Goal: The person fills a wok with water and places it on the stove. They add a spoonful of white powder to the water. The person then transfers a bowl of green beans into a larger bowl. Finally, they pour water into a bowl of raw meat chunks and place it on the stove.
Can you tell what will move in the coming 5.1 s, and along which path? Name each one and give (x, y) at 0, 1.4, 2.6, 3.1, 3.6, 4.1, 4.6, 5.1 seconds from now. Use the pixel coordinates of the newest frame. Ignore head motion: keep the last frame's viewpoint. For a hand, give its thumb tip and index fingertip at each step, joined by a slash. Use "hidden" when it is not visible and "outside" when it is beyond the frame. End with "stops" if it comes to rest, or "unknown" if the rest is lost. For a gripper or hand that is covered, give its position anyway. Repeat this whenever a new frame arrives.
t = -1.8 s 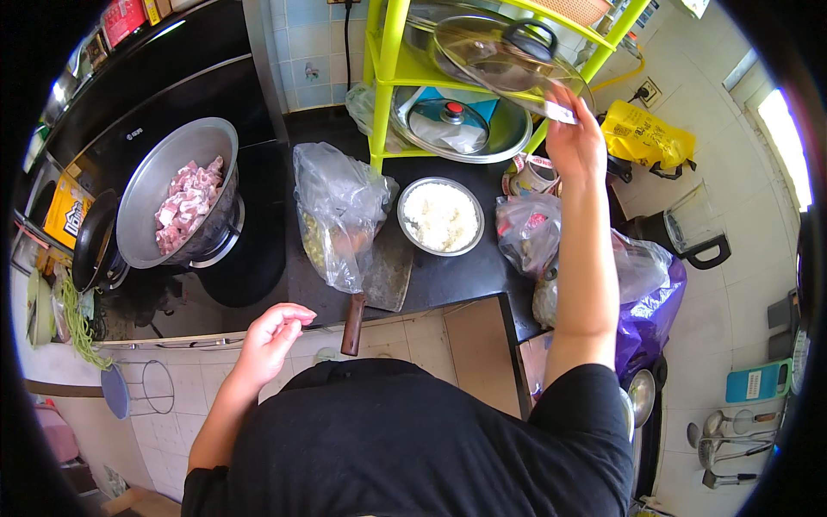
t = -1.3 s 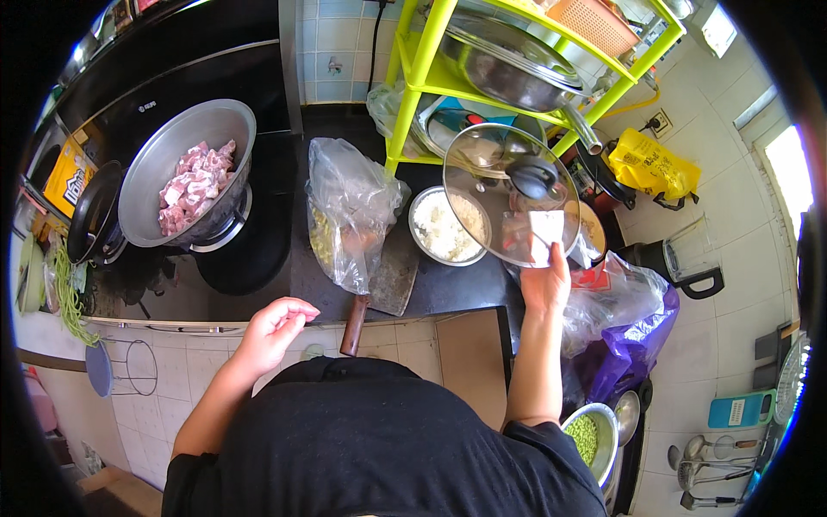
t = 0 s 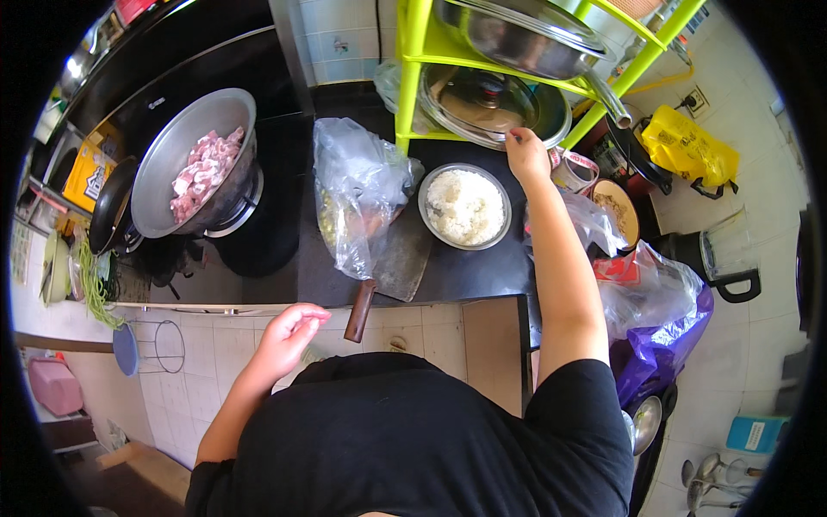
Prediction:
glass pot lid with black knob: (481, 106) (529, 111) stops
cream plastic tub of white powder: hidden hidden hidden (47, 253) (58, 251) (67, 237) (67, 242) (72, 243)
small metal spoon: hidden hidden hidden (74, 243) (84, 248) (86, 206) (86, 239) (88, 195)
left hand: (317, 322)/(324, 316) (85, 275)/(79, 257) unknown
right hand: (508, 135)/(514, 134) (118, 274)/(113, 253) (131, 277)/(134, 276) (75, 239)/(82, 242) (84, 245)/(88, 250) (88, 209)/(91, 211) (88, 232)/(90, 243) (90, 200)/(93, 201)

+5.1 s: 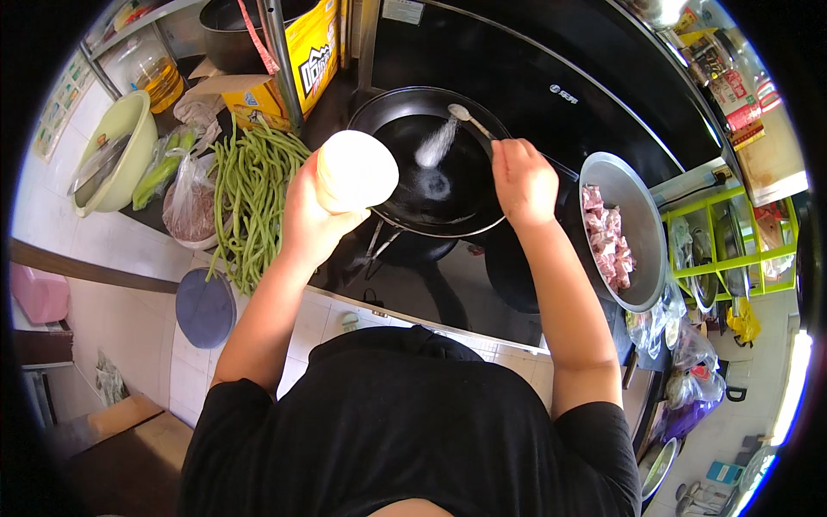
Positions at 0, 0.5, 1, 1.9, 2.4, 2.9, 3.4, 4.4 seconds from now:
cream plastic tub of white powder: (355, 172) (448, 116) outside stops
small metal spoon: (473, 123) (510, 122) hidden hidden hidden hidden hidden hidden
steel oil pot with hinged lid: outside outside outside outside outside outside outside (646, 202)
left hand: (362, 210)/(333, 151) (438, 153)/(423, 80) outside (599, 272)/(614, 226) (503, 267)/(498, 220) (415, 277)/(418, 245) (366, 270)/(375, 249) (384, 273)/(391, 255)
right hand: (495, 147)/(505, 157) (520, 190)/(501, 202) (549, 257)/(539, 254) (720, 189)/(712, 184) (644, 96)/(634, 89) outside unknown

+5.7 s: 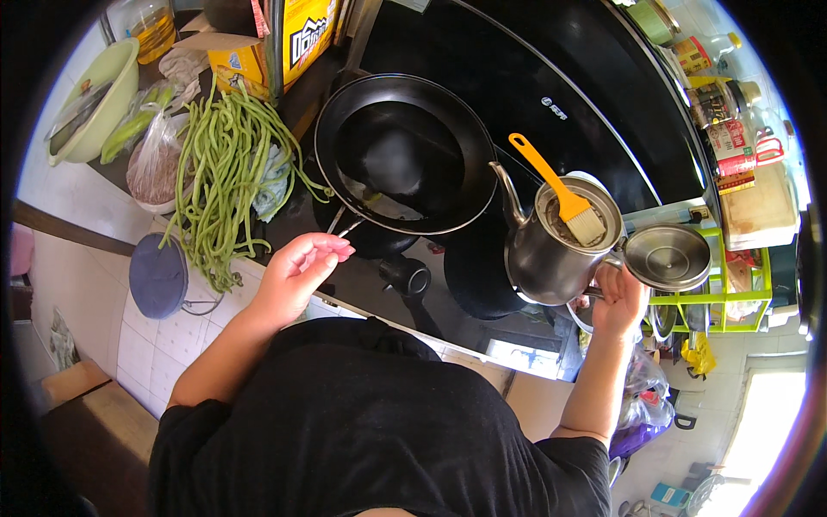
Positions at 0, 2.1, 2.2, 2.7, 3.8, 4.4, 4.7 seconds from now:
steel oil pot with hinged lid: (562, 243) (686, 36) (683, 35) hidden hidden hidden hidden
bunch of long green beans: (226, 178) (226, 178) (226, 178) (226, 178) (232, 183) (241, 205) (241, 205)
left hand: (335, 259)/(344, 245) (305, 286)/(311, 272) (306, 283)/(311, 268) (288, 238)/(291, 222) (222, 201)/(249, 181) (429, 355)/(442, 335) (472, 384)/(491, 368)
right hand: (633, 263)/(623, 289) (732, 73)/(719, 71) (742, 94)/(726, 82) (533, 304)/(540, 296) (485, 388)/(487, 389) (512, 440)/(514, 439) (508, 455)/(509, 454)

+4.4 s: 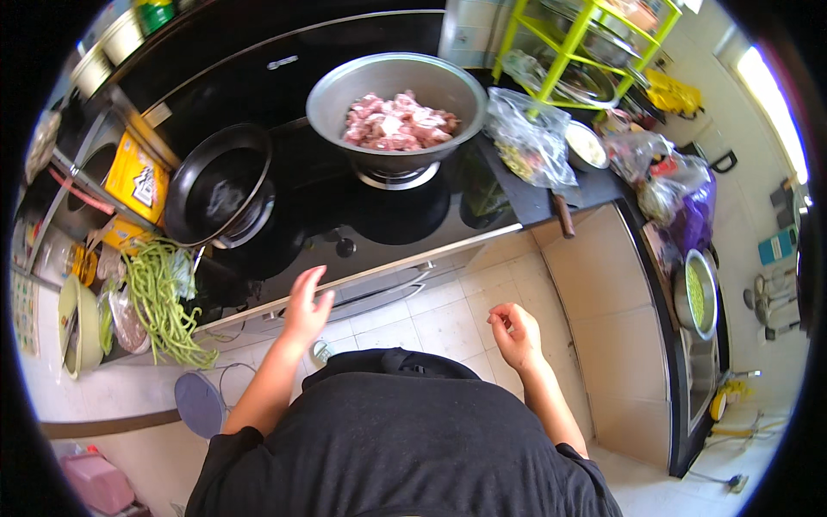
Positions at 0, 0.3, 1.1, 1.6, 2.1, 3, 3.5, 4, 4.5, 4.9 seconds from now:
large steel bowl of shelled beans: (698, 295) (698, 295) (698, 295) (698, 295) (698, 295) (691, 280) stops
small steel bowl: hidden hidden (712, 269) (712, 269) (712, 269) (712, 269) (733, 272) (727, 284) (725, 295) (729, 313)
left hand: (327, 295)/(320, 271) (398, 292)/(404, 264) (514, 304)/(520, 300) (632, 344)/(637, 338) (671, 300)/(662, 289) (671, 267)/(669, 258) (675, 263)/(671, 253) (715, 292)/(716, 292) (709, 300)/(709, 300) (731, 310)/(732, 309)
right hand: (494, 318)/(495, 315) (525, 338)/(526, 336) (587, 382)/(587, 382) (631, 415)/(630, 414) (678, 378)/(675, 378) (707, 296)/(696, 298) (724, 293)/(720, 291) (721, 304)/(715, 306) (718, 313)/(712, 315) (720, 330)/(713, 330)

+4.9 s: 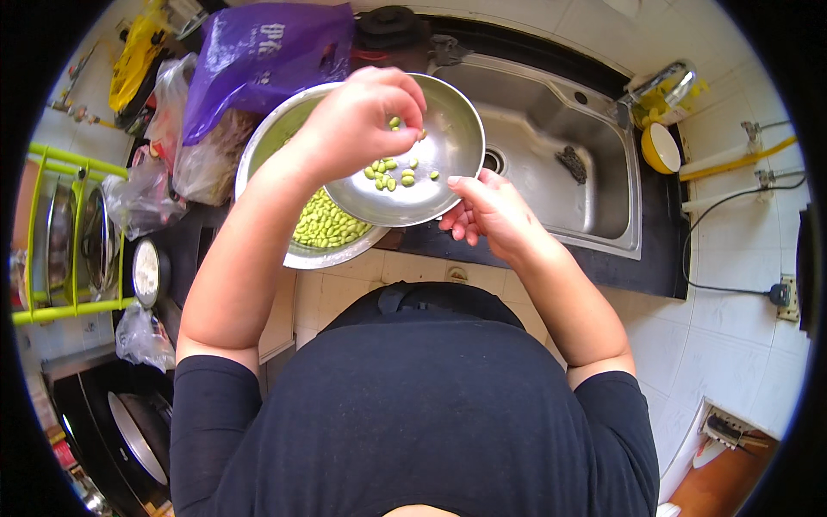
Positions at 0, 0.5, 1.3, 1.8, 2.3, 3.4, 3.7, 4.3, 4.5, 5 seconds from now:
small steel bowl: (406, 150) (586, 191) (325, 129) (317, 148) (361, 109) (575, 154) (546, 185) (548, 190) stops
left hand: (407, 131)/(406, 127) (479, 142)/(478, 133) (303, 185)/(295, 170) (320, 203)/(315, 192) (346, 207)/(352, 179) (458, 233)/(461, 202) (483, 245)/(483, 216) (448, 272)/(449, 272) (439, 280)/(440, 281) (388, 314)/(388, 317)
right hand: (453, 180)/(448, 186) (599, 232)/(593, 227) (406, 123)/(399, 79) (389, 136)/(373, 97) (438, 117)/(452, 81) (608, 144)/(607, 149) (573, 195)/(566, 184) (566, 192)/(565, 192) (565, 196)/(564, 195) (528, 216)/(525, 210)

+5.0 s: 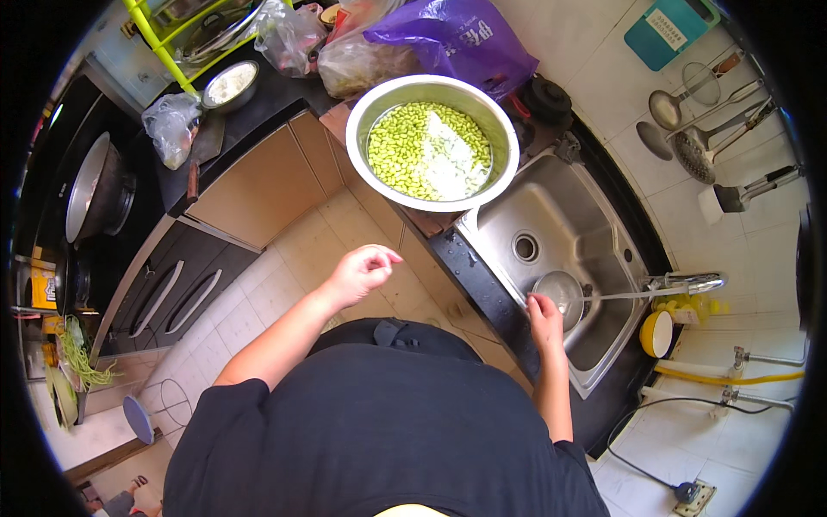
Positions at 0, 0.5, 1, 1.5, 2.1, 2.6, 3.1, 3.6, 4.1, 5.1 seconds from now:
raw meat chunk: hidden hidden hidden hidden hidden (97, 197) (79, 197) (80, 199) hidden hidden
left hand: (389, 272)/(386, 274) (268, 258)/(274, 252) (203, 284)/(192, 273) (173, 263)/(170, 255) (86, 231)/(85, 225) (97, 208)/(97, 201) (78, 200)/(75, 190) (76, 202)/(75, 195) (100, 220)/(98, 209) (107, 195)/(108, 186)
right hand: (532, 299)/(532, 295) (438, 269)/(440, 265) (313, 238)/(315, 232) (250, 194)/(252, 193) (162, 176)/(162, 178) (159, 191)/(160, 191) (158, 195)/(161, 196) (163, 196)/(165, 197) (168, 199)/(170, 200) (172, 203)/(175, 204)

